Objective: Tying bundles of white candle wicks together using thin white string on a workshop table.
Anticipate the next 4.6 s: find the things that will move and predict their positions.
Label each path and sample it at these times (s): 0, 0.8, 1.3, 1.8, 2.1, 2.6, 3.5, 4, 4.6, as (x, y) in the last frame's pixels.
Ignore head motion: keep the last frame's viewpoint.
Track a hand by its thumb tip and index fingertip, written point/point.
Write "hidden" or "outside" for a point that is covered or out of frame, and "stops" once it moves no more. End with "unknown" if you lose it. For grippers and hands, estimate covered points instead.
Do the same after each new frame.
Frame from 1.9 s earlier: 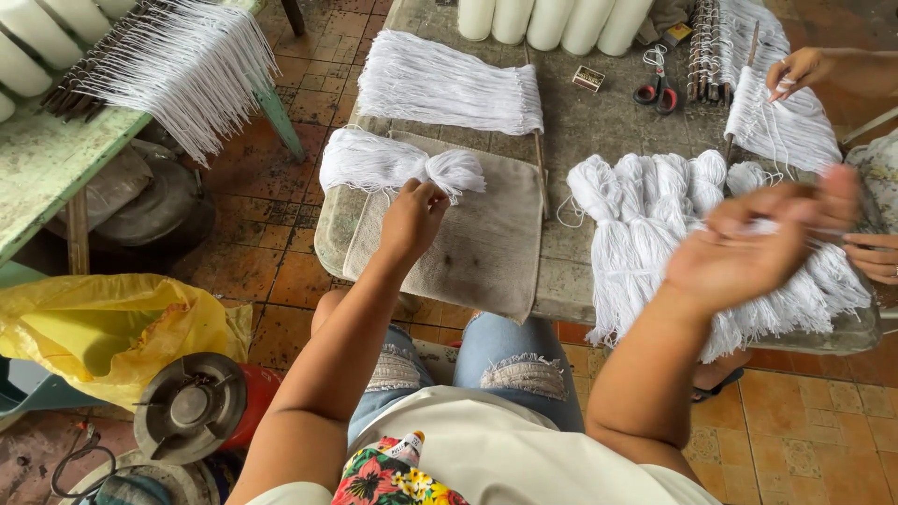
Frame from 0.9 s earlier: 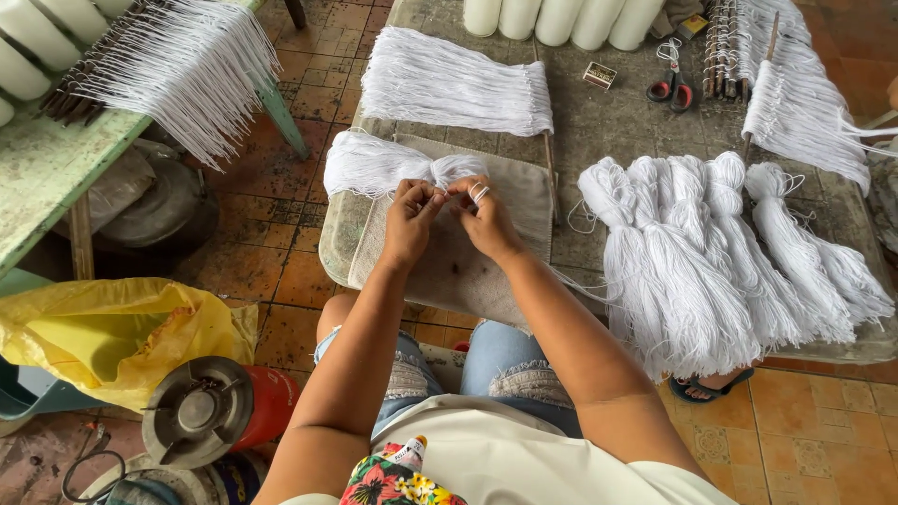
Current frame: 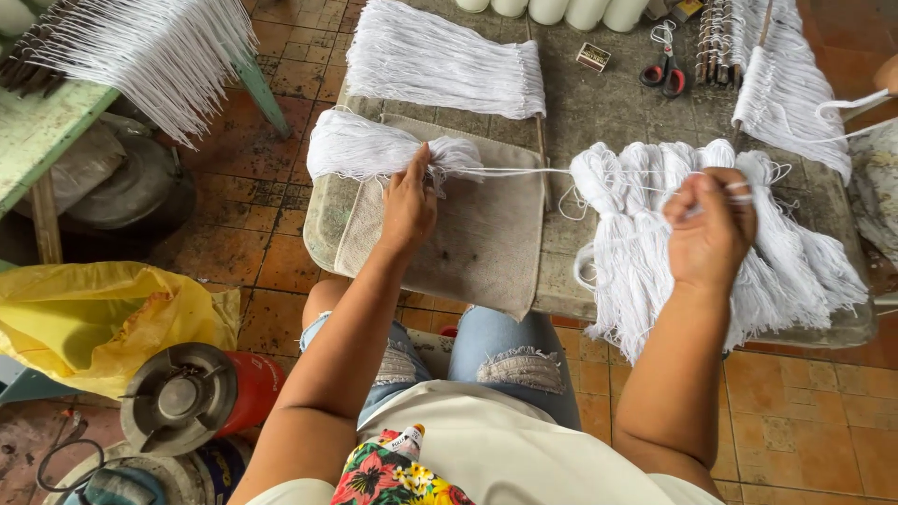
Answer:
small bunch of white wick strings: (673, 203) (563, 268) (589, 272) (586, 275) (581, 273) (622, 266) (537, 246) (504, 236) (538, 243)
left hand: (425, 194)/(426, 145) (465, 244)/(462, 246) (357, 205)/(354, 199) (403, 220)/(400, 217) (375, 239)/(374, 237) (374, 235)/(371, 230) (502, 236)/(496, 236) (494, 232)/(491, 230) (492, 235)/(488, 232)
right hand: (701, 183)/(705, 185) (591, 223)/(583, 223) (629, 225)/(625, 222) (629, 226)/(621, 223) (620, 228)/(611, 225) (661, 229)/(663, 226) (505, 227)/(502, 227) (496, 239)/(494, 235) (506, 233)/(511, 232)

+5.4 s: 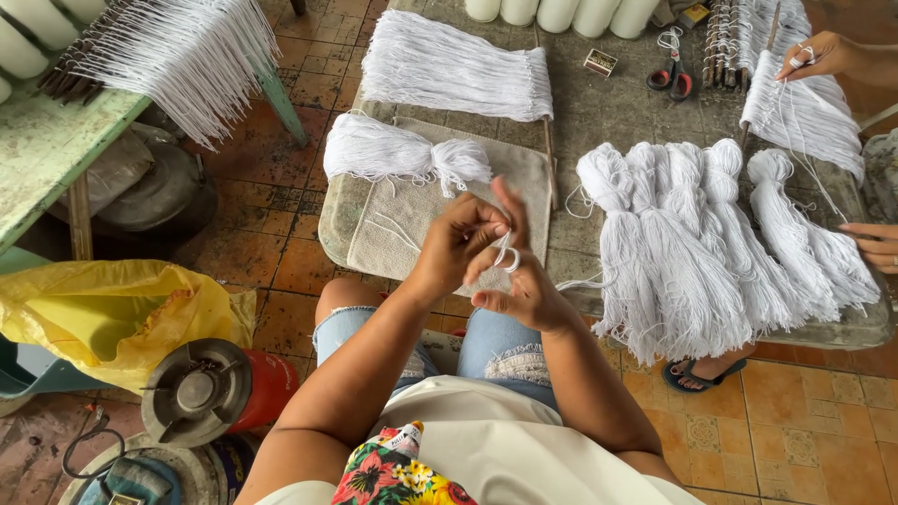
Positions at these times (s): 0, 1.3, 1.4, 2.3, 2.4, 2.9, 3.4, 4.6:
small bunch of white wick strings: (505, 255) (484, 185) (484, 186) (591, 224) (596, 227) (596, 238) (594, 237) (593, 219)
left hand: (509, 225)/(507, 223) (454, 186)/(453, 184) (455, 187)/(456, 183) (592, 238)/(597, 192) (575, 220)/(579, 211) (378, 202)/(370, 200) (403, 211)/(401, 206) (388, 218)/(382, 207)
right hand: (471, 298)/(465, 282) (459, 198)/(449, 181) (457, 199)/(449, 181) (569, 223)/(556, 222) (578, 212)/(570, 216) (609, 224)/(602, 228) (626, 217)/(624, 229) (604, 209)/(602, 215)

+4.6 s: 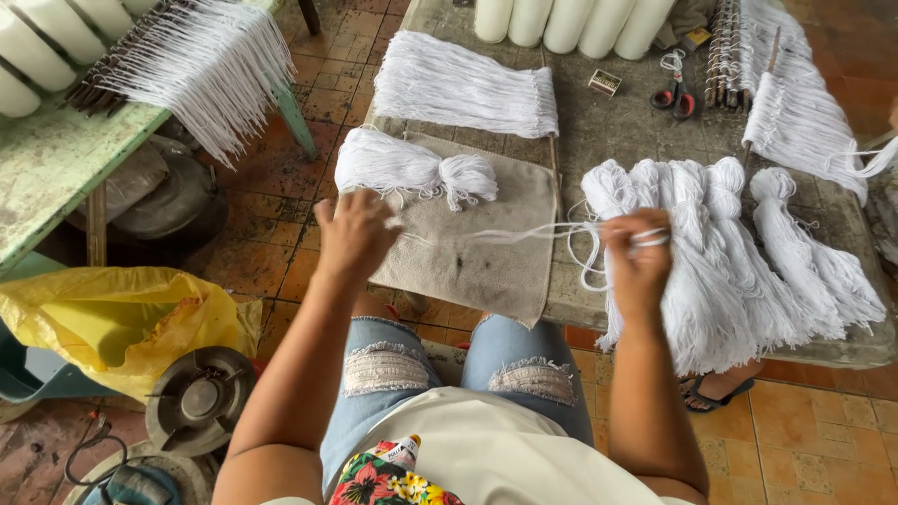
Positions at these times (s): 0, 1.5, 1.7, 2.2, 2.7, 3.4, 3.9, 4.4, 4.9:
small bunch of white wick strings: (596, 234) (554, 250) (555, 251) (558, 261) (534, 265) (557, 267) (693, 190) (527, 177) (526, 179)
left hand: (395, 230)/(390, 219) (495, 241)/(494, 236) (500, 254)/(500, 249) (505, 250)/(500, 252) (519, 254)/(518, 253) (498, 280)/(495, 282) (454, 153)/(453, 141) (453, 157)/(448, 158) (452, 154)/(448, 159)
right hand: (607, 224)/(605, 231) (511, 253)/(507, 256) (517, 245)/(515, 250) (510, 252)/(511, 252) (545, 257)/(538, 271) (736, 216)/(701, 187) (656, 163)/(660, 139) (494, 161)/(490, 162) (498, 168)/(493, 182)

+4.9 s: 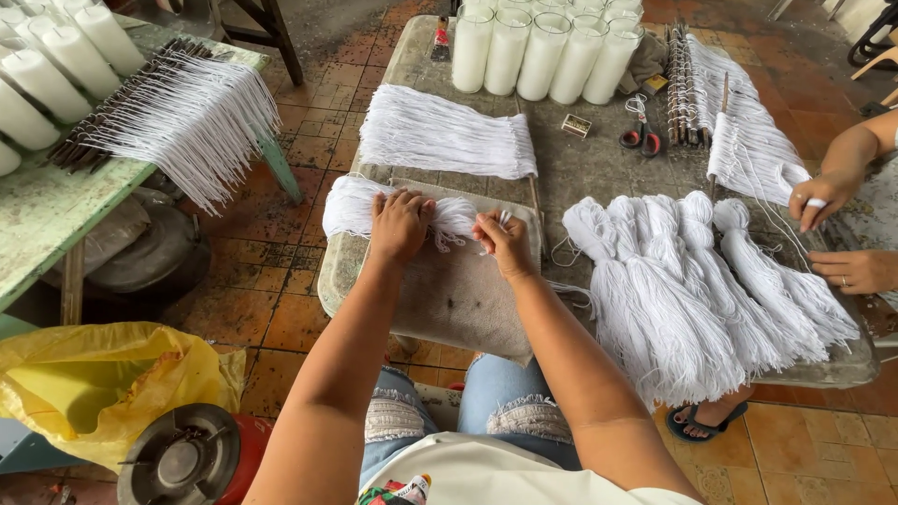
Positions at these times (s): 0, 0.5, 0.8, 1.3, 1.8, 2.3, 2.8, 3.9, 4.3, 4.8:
small bunch of white wick strings: (505, 222) (499, 222) (489, 224) (477, 225) (609, 246) (570, 255) (538, 281) (553, 298) stops
left hand: (434, 200)/(430, 204) (429, 196)/(426, 202) (429, 197)/(427, 201) (437, 201)/(432, 202) (441, 203)/(437, 199) (484, 205)/(489, 195) (500, 260)/(508, 268) (387, 255)/(387, 251) (401, 261)/(397, 259) (408, 280)/(401, 276)
right hand: (478, 212)/(474, 226) (474, 225)/(466, 220) (459, 235)/(458, 227) (452, 231)/(453, 228) (644, 198)/(652, 202) (545, 266)/(544, 260) (544, 265)/(538, 273) (594, 256)/(592, 251) (594, 259)/(592, 253) (605, 256)/(601, 251)

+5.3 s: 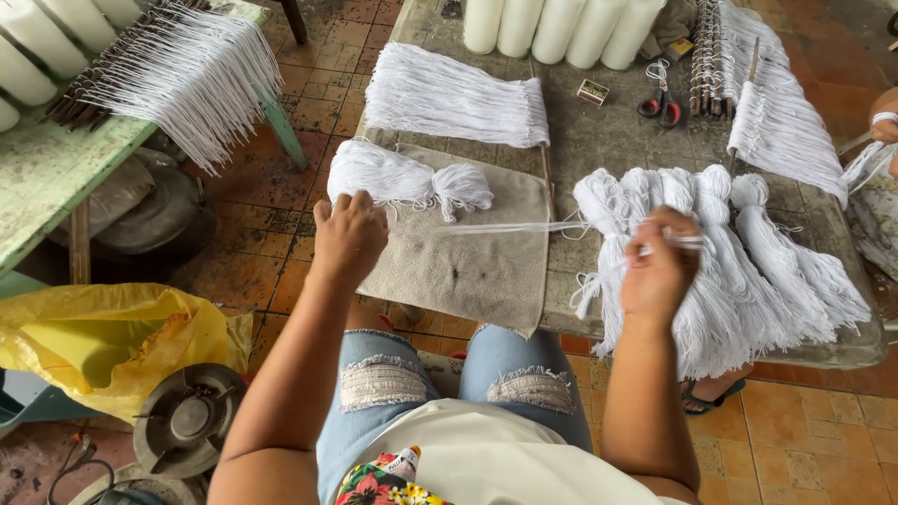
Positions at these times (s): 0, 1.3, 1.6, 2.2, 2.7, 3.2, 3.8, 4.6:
small bunch of white wick strings: (638, 241) (536, 263) (540, 266) (544, 276) (516, 281) (534, 275) (716, 210) (489, 200)
left hand: (375, 227)/(376, 232) (483, 248)/(484, 242) (491, 265)/(491, 260) (492, 263)/(486, 264) (501, 260)/(501, 259) (506, 294)/(505, 299) (433, 181)/(441, 175) (438, 180)/(442, 168)
right hand: (639, 229)/(656, 225) (496, 263)/(495, 263) (506, 252)/(503, 254) (502, 259)/(501, 264) (535, 263)/(523, 277) (524, 261)/(537, 201) (692, 187)/(698, 181) (471, 210)/(465, 201)

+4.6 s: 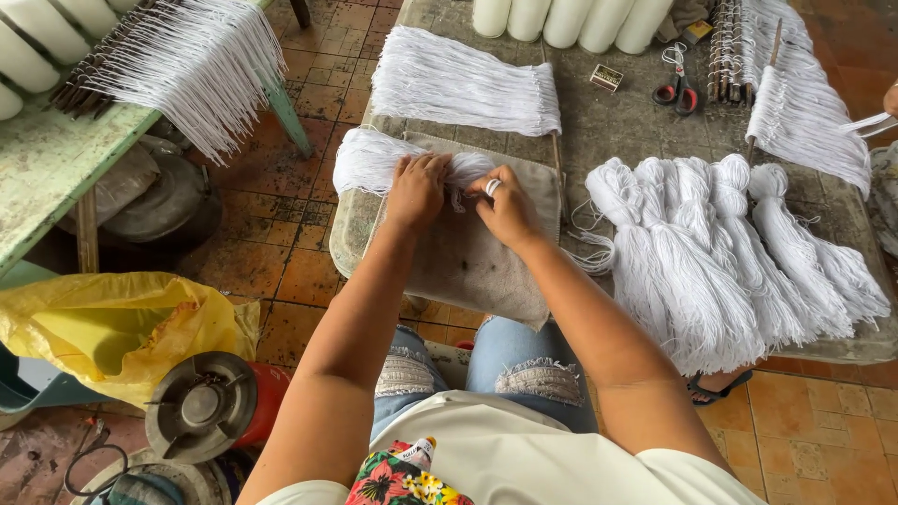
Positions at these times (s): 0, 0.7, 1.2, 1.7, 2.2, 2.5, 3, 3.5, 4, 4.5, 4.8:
small bunch of white wick strings: (497, 191) (490, 188) (576, 193) (654, 159) (564, 215) (565, 249) (584, 261) (572, 266) stops
left hand: (444, 170)/(448, 158) (447, 169)/(450, 157) (447, 167)/(450, 156) (465, 166)/(471, 145) (509, 211)/(511, 216) (466, 206)/(465, 202) (407, 217)/(408, 218) (425, 213)/(424, 208) (452, 231)/(447, 228) (438, 224)/(435, 222) (410, 214)/(406, 212)
right hand: (478, 201)/(471, 192) (476, 194)/(477, 190) (586, 136)/(583, 144) (625, 155)/(623, 161) (549, 218)/(547, 214) (541, 254)/(531, 236) (633, 217)/(629, 216) (642, 218)/(637, 211) (649, 219)/(641, 213) stops

